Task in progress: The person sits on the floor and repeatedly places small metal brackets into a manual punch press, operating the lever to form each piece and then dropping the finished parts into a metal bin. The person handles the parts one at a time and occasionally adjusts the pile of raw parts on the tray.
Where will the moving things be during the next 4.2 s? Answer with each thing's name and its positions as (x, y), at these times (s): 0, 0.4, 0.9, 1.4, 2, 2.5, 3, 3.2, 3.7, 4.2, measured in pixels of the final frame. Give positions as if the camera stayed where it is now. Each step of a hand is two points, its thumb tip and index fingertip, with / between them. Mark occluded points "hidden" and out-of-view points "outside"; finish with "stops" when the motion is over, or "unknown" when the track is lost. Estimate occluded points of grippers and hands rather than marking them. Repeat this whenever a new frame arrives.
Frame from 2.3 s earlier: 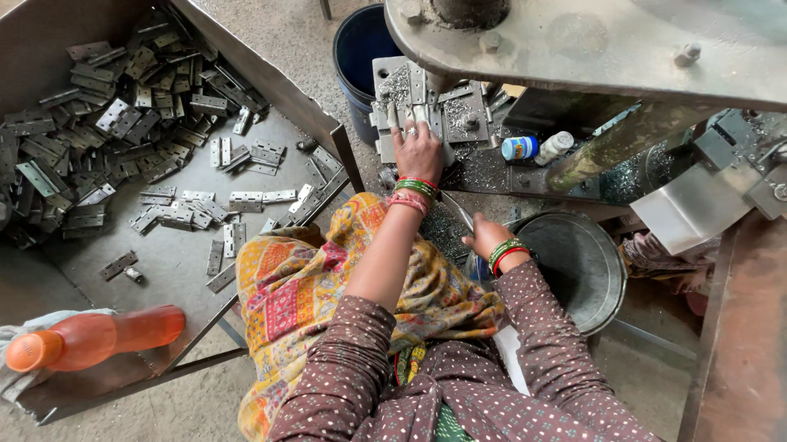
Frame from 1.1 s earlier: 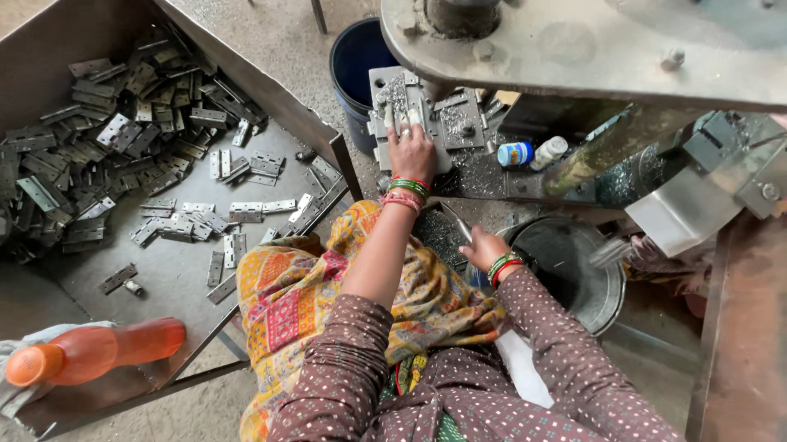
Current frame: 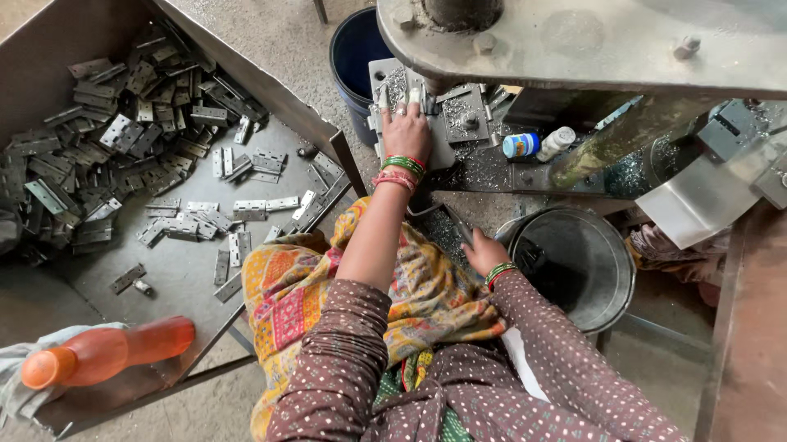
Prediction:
metal press lever handle: (464, 233) (465, 214) (464, 212) (465, 212) (463, 230) (465, 227) (465, 228) (466, 224) (465, 223) (464, 214)
steel hinge: (416, 93) (424, 146) (409, 127) (422, 118) (417, 110) (420, 105) (419, 100) (418, 99) (419, 94) (417, 89)
left hand: (420, 119)/(420, 119) (433, 175)/(429, 163) (421, 139)/(418, 124) (434, 155)/(431, 146) (425, 142)/(424, 139) (427, 142)/(425, 141) (426, 138)/(424, 137) (428, 138)/(424, 140) (425, 134)/(422, 135) (421, 123)/(422, 127)
right hand: (460, 246)/(473, 237) (464, 233)/(481, 222) (463, 232)/(480, 222) (465, 231)/(482, 222) (460, 242)/(473, 230) (462, 243)/(475, 236) (463, 240)/(476, 234) (463, 239)/(477, 232) (464, 238)/(477, 236) (463, 235)/(480, 226)

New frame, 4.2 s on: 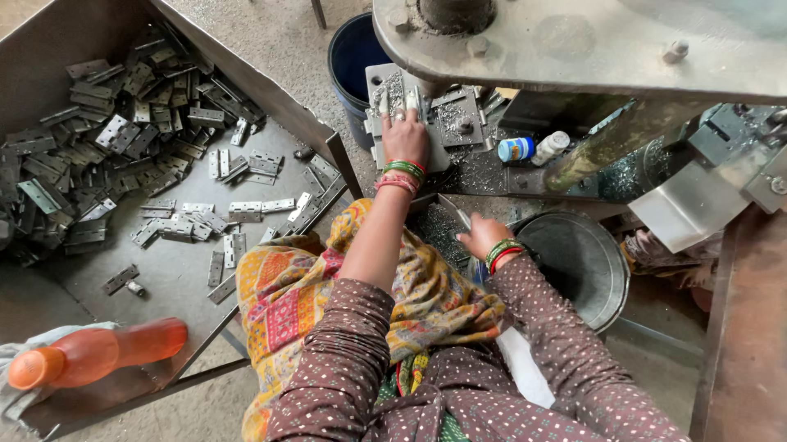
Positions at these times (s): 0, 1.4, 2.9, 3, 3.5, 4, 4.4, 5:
metal press lever handle: (460, 217) (507, 220) (462, 212) (463, 212) (463, 233) (464, 224) stops
steel hinge: (235, 169) (220, 174) (423, 141) (421, 134) (417, 121) (417, 122) (416, 112) (413, 104)
left hand: (417, 126)/(418, 131) (242, 165)/(243, 165) (432, 178)/(427, 165) (428, 165)/(426, 161) (426, 146)/(422, 141) (430, 149)/(425, 152) (430, 144)/(427, 153) (426, 141)/(424, 147)
right hand: (459, 238)/(475, 229) (508, 238)/(522, 227) (462, 231)/(480, 219) (461, 234)/(481, 224) (459, 242)/(473, 237) stops

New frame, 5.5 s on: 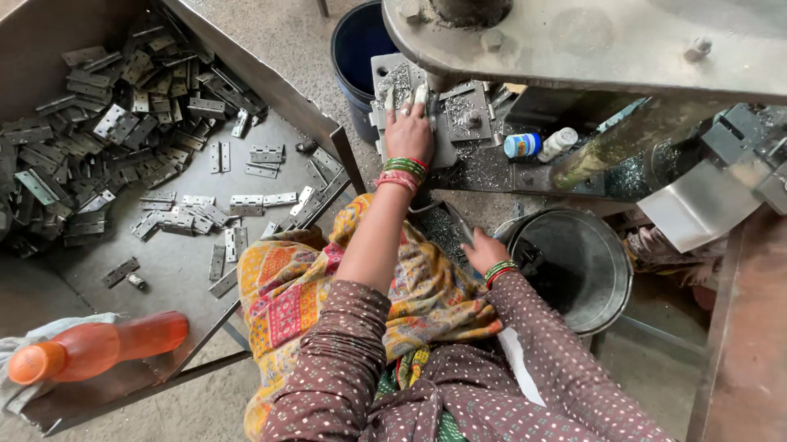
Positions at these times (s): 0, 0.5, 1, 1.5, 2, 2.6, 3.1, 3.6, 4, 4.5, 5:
metal press lever handle: (464, 230) (466, 212) (463, 214) (466, 214) (465, 224) (463, 229) (463, 231) (463, 231) (470, 221) (493, 202) (546, 218)
steel hinge: (419, 88) (451, 160) (403, 125) (420, 116) (422, 110) (421, 105) (419, 96) (418, 84) stops
left hand: (423, 121)/(424, 122) (440, 173)/(441, 162) (406, 149)/(397, 129) (427, 146)/(424, 140) (431, 141)/(427, 135) (432, 140)/(426, 135) (428, 129)/(426, 126) (424, 121)/(423, 118) (383, 147)/(384, 137) (232, 259)/(198, 257) (263, 264)/(229, 259)
right hand: (460, 242)/(475, 234) (463, 230)/(480, 221) (462, 231)/(480, 223) (463, 233)/(481, 225) (461, 238)/(477, 234) (461, 240)/(472, 231) (460, 240)/(473, 240) (461, 238)/(474, 233) (467, 237)/(484, 228) (494, 222)/(510, 211) (544, 239)/(564, 226)

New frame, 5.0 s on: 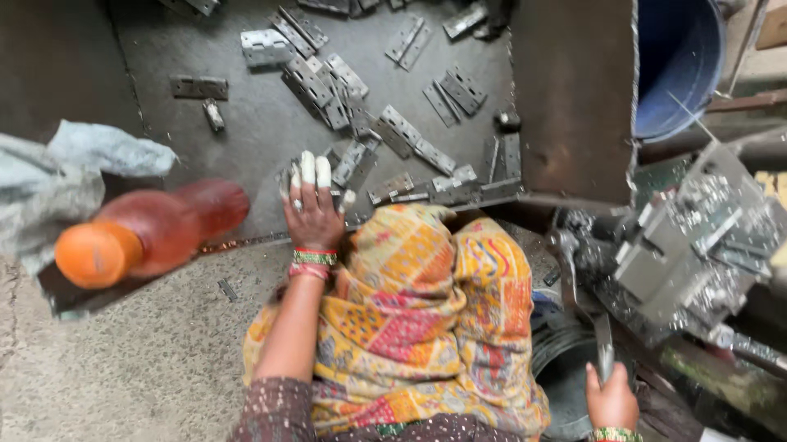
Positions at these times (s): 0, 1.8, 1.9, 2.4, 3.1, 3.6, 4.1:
handful of steel hinges: hidden outside outside outside (367, 95) stops
left hand: (346, 192)/(319, 163) outside outside outside outside outside (342, 53)/(338, 18)
right hand: (587, 363)/(609, 365) (593, 4)/outside (594, 6)/outside outside outside (597, 4)/outside outside

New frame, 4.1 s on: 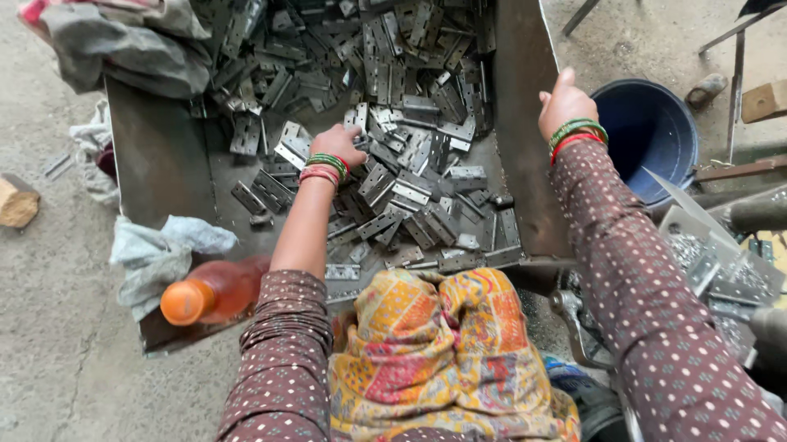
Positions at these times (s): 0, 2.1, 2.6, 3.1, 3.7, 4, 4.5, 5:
metal press lever handle: hidden (567, 348) (574, 354) (559, 329) (569, 351) (570, 350) (548, 365) (551, 364)
steel hinge: hidden hidden hidden hidden (619, 300) (629, 262) (631, 259) (640, 242)
right hand: (542, 92)/(569, 78) (555, 373)/(575, 366) (558, 376)/(576, 371) (558, 347)/(558, 343) (553, 373)/(577, 374) (556, 374)/(577, 377) (541, 372)/(551, 376) (545, 372)/(556, 375)

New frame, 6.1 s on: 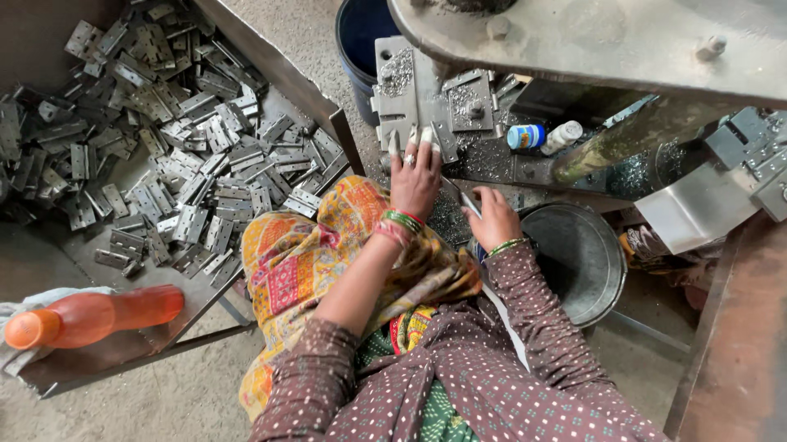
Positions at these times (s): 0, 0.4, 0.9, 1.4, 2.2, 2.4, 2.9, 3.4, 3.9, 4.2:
metal press lever handle: (466, 201) (464, 201) (465, 201) (466, 201) (462, 220) (468, 212) (467, 213) (468, 223) (485, 201) (488, 199)
steel hinge: (425, 138) (415, 112) (407, 125) (433, 117) (428, 97) (429, 94) (428, 85) (431, 83) (447, 70) (447, 70)
left hand: (434, 167)/(433, 149) (426, 128)/(425, 118) (434, 156)/(412, 132) (442, 160)/(433, 141) (432, 127)/(429, 121) (431, 126)/(430, 119) (430, 125)/(430, 124) (426, 120)/(427, 120) (293, 162)/(294, 145) (302, 153)/(301, 151)
right hand: (464, 208)/(478, 191) (463, 209)/(476, 194) (464, 209)/(474, 196) (466, 212)/(477, 196) (456, 230)/(469, 220) (459, 227)/(476, 217) (457, 226)/(476, 218) (459, 232)/(476, 219) (484, 220)/(502, 210) (487, 218)/(505, 209)

